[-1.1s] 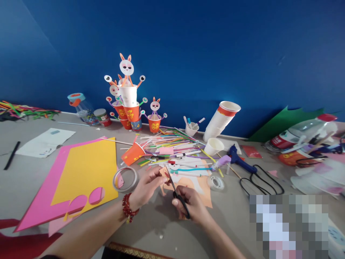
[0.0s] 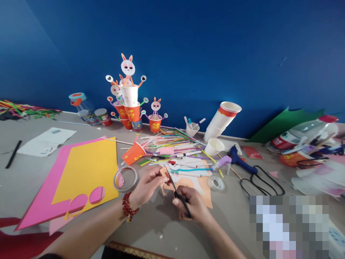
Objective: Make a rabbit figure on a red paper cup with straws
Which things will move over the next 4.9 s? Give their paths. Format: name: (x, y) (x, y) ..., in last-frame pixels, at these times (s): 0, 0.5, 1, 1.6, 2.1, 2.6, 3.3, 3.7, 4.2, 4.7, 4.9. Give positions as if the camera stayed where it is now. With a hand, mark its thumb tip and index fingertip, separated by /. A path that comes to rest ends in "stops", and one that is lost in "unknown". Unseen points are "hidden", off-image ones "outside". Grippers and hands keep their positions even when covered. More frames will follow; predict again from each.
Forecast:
black-handled scissors: (176, 192) (177, 192) (177, 192) (177, 193) (177, 193) (178, 193) (177, 193) (177, 193) (178, 192) (191, 182) (187, 186)
small red and peach paper ear: (166, 176) (166, 176) (166, 176) (165, 177) (165, 177) (165, 177) (164, 178) (164, 179) (164, 178) (174, 190) (176, 190)
left hand: (169, 176)/(169, 181) (167, 174)/(169, 181) (167, 174)/(169, 183) (167, 174)/(168, 183) (166, 174)/(168, 184) (165, 174)/(167, 183) (164, 177)/(163, 186) (165, 177)/(162, 186) (164, 175)/(162, 184) (174, 193)/(170, 200) (174, 198)/(171, 204)
right hand: (172, 199)/(183, 203) (172, 199)/(182, 202) (172, 200)/(181, 202) (172, 199)/(183, 202) (172, 199)/(185, 203) (172, 199)/(186, 203) (172, 201)/(184, 202) (172, 200)/(186, 203) (172, 199)/(187, 202) (178, 192)/(180, 184) (177, 196)/(181, 189)

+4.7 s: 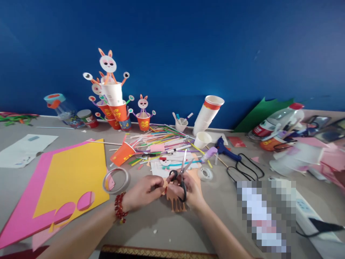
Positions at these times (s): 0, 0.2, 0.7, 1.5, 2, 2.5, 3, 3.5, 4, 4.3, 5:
black-handled scissors: (181, 176) (178, 180) (183, 178) (164, 188) (165, 188) stops
small red and peach paper ear: (165, 186) (167, 185) (171, 184) (178, 181) stops
small red and peach paper ear: hidden (168, 191) (167, 182) (155, 171) stops
left hand: (165, 189)/(162, 196) (166, 193)/(163, 199) (170, 186)/(169, 191) (157, 172)/(161, 177) (159, 175)/(162, 179) (159, 174)/(162, 179) (160, 175)/(162, 179) (159, 174)/(161, 180) stops
right hand: (168, 186)/(171, 179) (168, 191)/(172, 184) (170, 183)/(175, 180) (159, 200)/(164, 198) (162, 198)/(165, 199) (161, 198)/(164, 199) (161, 199)/(166, 198) (161, 198)/(169, 198) (162, 199)/(171, 198) stops

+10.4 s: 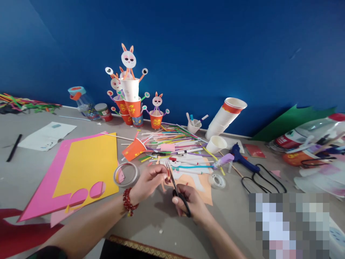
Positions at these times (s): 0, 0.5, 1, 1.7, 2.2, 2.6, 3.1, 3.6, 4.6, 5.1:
black-handled scissors: (176, 190) (176, 190) (176, 190) (176, 191) (176, 191) (176, 190) (176, 191) (176, 191) (208, 181) (209, 194)
small red and peach paper ear: (168, 176) (168, 176) (168, 176) (167, 176) (167, 177) (167, 177) (167, 177) (166, 178) (174, 183) (174, 183)
left hand: (168, 173)/(167, 181) (169, 174)/(167, 183) (169, 175)/(167, 184) (168, 175)/(165, 184) (168, 176)/(163, 184) (167, 176)/(163, 185) (167, 176)/(162, 184) (166, 176)/(163, 185) (175, 184)/(171, 189) (175, 183)/(172, 189)
right hand: (172, 198)/(179, 201) (172, 197)/(178, 201) (173, 197)/(181, 201) (172, 198)/(182, 201) (172, 199)/(181, 201) (172, 199)/(181, 202) (171, 199)/(181, 202) (172, 200)/(183, 202) (201, 180)/(208, 186) (209, 200)/(215, 202)

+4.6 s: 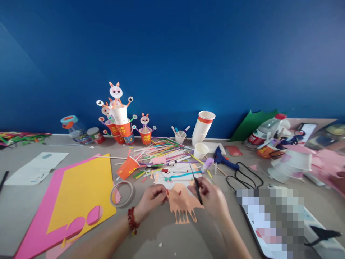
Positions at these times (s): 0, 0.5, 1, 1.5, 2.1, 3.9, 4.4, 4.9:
black-handled scissors: (197, 186) (202, 198) (198, 198) (198, 199) (196, 204) stops
small red and peach paper ear: (168, 193) (168, 193) (173, 192) (177, 191) stops
clear water bottle with blue and orange lid: (75, 129) (75, 129) (75, 129) (75, 129) (75, 129) (75, 129) (90, 165) (115, 224)
left hand: (169, 193)/(166, 199) (168, 193)/(166, 200) (175, 192)/(175, 196) (176, 194)/(176, 195) (174, 192)/(174, 194) (83, 137)/(78, 137) unknown
right hand: (190, 185)/(197, 190) (201, 203)/(207, 204) (201, 202)/(205, 203) (202, 202)/(204, 201) (201, 208)/(206, 208) unknown

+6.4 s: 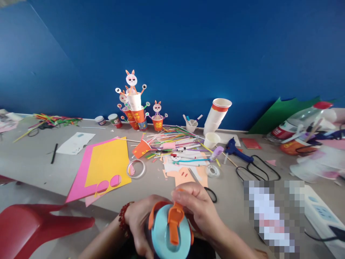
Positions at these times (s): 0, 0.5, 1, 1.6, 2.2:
clear water bottle with blue and orange lid: (169, 234) (162, 253) hidden hidden hidden
right hand: (173, 191)/(190, 209) (186, 204)/(192, 221) (192, 173)/(190, 171) (193, 162)/(190, 157) (187, 159)/(184, 156)

